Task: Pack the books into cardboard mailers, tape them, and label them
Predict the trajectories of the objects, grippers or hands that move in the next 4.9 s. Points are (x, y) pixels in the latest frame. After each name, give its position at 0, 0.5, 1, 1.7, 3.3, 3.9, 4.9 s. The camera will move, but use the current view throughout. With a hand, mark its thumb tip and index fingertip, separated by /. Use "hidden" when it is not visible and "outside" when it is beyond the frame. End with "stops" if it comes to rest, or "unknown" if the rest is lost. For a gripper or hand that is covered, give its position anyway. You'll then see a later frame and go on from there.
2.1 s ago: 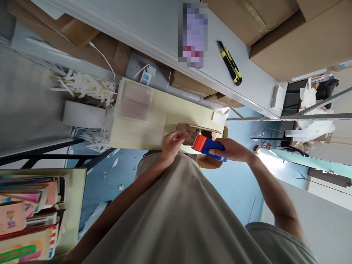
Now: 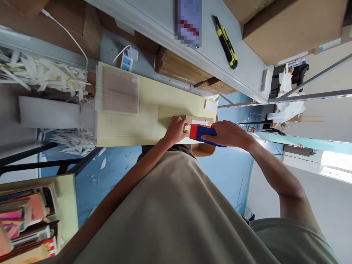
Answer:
blue and orange tape dispenser: (206, 135) (212, 130) (207, 129) (230, 132) (250, 62) (248, 67) (248, 67)
small cardboard mailer box: (194, 124) (196, 126) (196, 126) (192, 128) (226, 131) (208, 126) (195, 113)
left hand: (186, 131)/(189, 125) (184, 133)/(187, 125) (188, 124)/(184, 125) (183, 124)/(181, 125) (253, 96)/(269, 81) (188, 124)/(183, 124) (176, 126)/(174, 125)
right hand: (202, 136)/(216, 138) (207, 132)/(217, 134) (206, 131)/(211, 130) (231, 134)/(237, 136) (253, 70)/(253, 59) (213, 126)/(210, 123) (202, 130)/(197, 129)

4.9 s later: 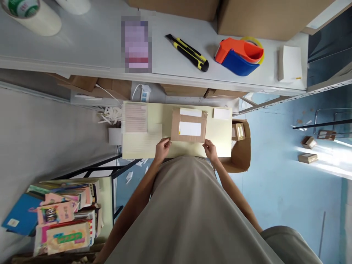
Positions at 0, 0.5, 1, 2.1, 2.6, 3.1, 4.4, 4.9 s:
small cardboard mailer box: (189, 125) (187, 128) (190, 130) (185, 129) (185, 129) (185, 129) (192, 124) (193, 132)
pale pink wrapped book: (135, 118) (135, 118) (135, 118) (135, 118) (135, 119) (119, 115) (198, 129) (197, 132)
left hand: (172, 141)/(173, 139) (172, 128)/(168, 118) unknown
right hand: (204, 143)/(200, 141) (203, 127)/(203, 127) (208, 132)/(207, 133) (194, 121)/(196, 121) (142, 121)/(146, 122) (127, 119)/(134, 120) (209, 129)/(207, 122) (213, 128)/(210, 124)

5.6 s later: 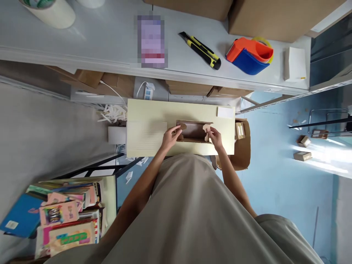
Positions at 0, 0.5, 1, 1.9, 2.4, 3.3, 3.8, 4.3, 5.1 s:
blue and orange tape dispenser: (250, 55) (250, 55) (250, 55) (250, 55) (250, 55) (250, 55) (250, 55) (245, 55) (204, 125)
small cardboard mailer box: (194, 132) (193, 131) (194, 127) (193, 127) (193, 129) (193, 130) (197, 131) (207, 135) (189, 130)
left hand: (181, 130)/(181, 126) (173, 135)/(176, 128) (181, 133)/(177, 133) (178, 129)/(178, 115) (178, 129)/(179, 125) (178, 128)/(180, 129) (181, 124)/(183, 123) (250, 67)/(257, 57) (199, 137)/(197, 134)
right hand: (207, 128)/(206, 127) (213, 132)/(211, 130) (206, 137)/(205, 133) (207, 130)/(208, 122) (208, 131)/(205, 127) (206, 129)/(205, 130) (211, 127)/(208, 127) (240, 62)/(248, 50) (199, 132)/(201, 129)

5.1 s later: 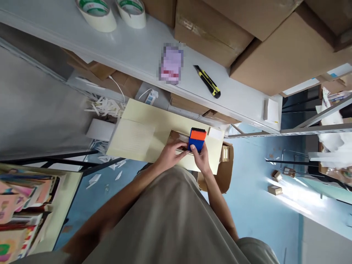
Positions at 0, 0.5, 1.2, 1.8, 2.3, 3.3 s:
blue and orange tape dispenser: (197, 140) (179, 151) (174, 154) (174, 141) (175, 142) (178, 148)
left hand: (191, 149)/(189, 147) (167, 136)/(169, 139) (161, 138)/(162, 143) (166, 135)/(165, 138) (169, 141)/(168, 137) (174, 150)/(174, 145)
right hand: (192, 144)/(193, 143) (171, 157)/(180, 156) (167, 157)/(179, 161) (162, 142)/(177, 148) (165, 143)/(177, 149) (168, 149)/(183, 152)

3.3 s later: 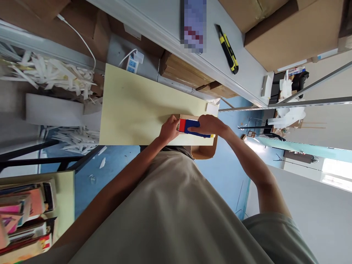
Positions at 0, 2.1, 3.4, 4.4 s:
blue and orange tape dispenser: (194, 128) (213, 128) (250, 70) (250, 75)
small cardboard mailer box: (188, 123) (194, 125) (220, 128) (198, 125)
left hand: (182, 130)/(181, 124) (180, 122)/(178, 125) (247, 102)/(255, 85) (182, 122)/(179, 128)
right hand: (188, 130)/(201, 131) (213, 129)/(214, 128) (250, 70)/(251, 62) (208, 125)/(200, 124)

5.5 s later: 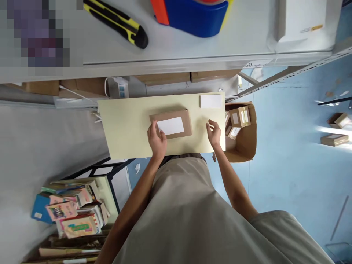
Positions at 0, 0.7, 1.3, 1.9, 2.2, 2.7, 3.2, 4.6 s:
white shipping label: (211, 101) (211, 101) (211, 100) (214, 100) (221, 99) (229, 97) (241, 114) (32, 158)
left hand: (162, 131)/(156, 120) (203, 112)/(203, 110) (204, 103)/(202, 106) (207, 103)/(207, 105) (217, 112)/(218, 104) (213, 111)/(221, 96) (220, 120)/(215, 106) (73, 161)/(87, 159)
right hand: (207, 123)/(207, 120) (219, 105)/(219, 104) (223, 101)/(219, 106) (212, 100)/(213, 98) (228, 93)/(225, 96) (237, 93)/(233, 98) (252, 113)/(245, 122) (62, 163)/(68, 162)

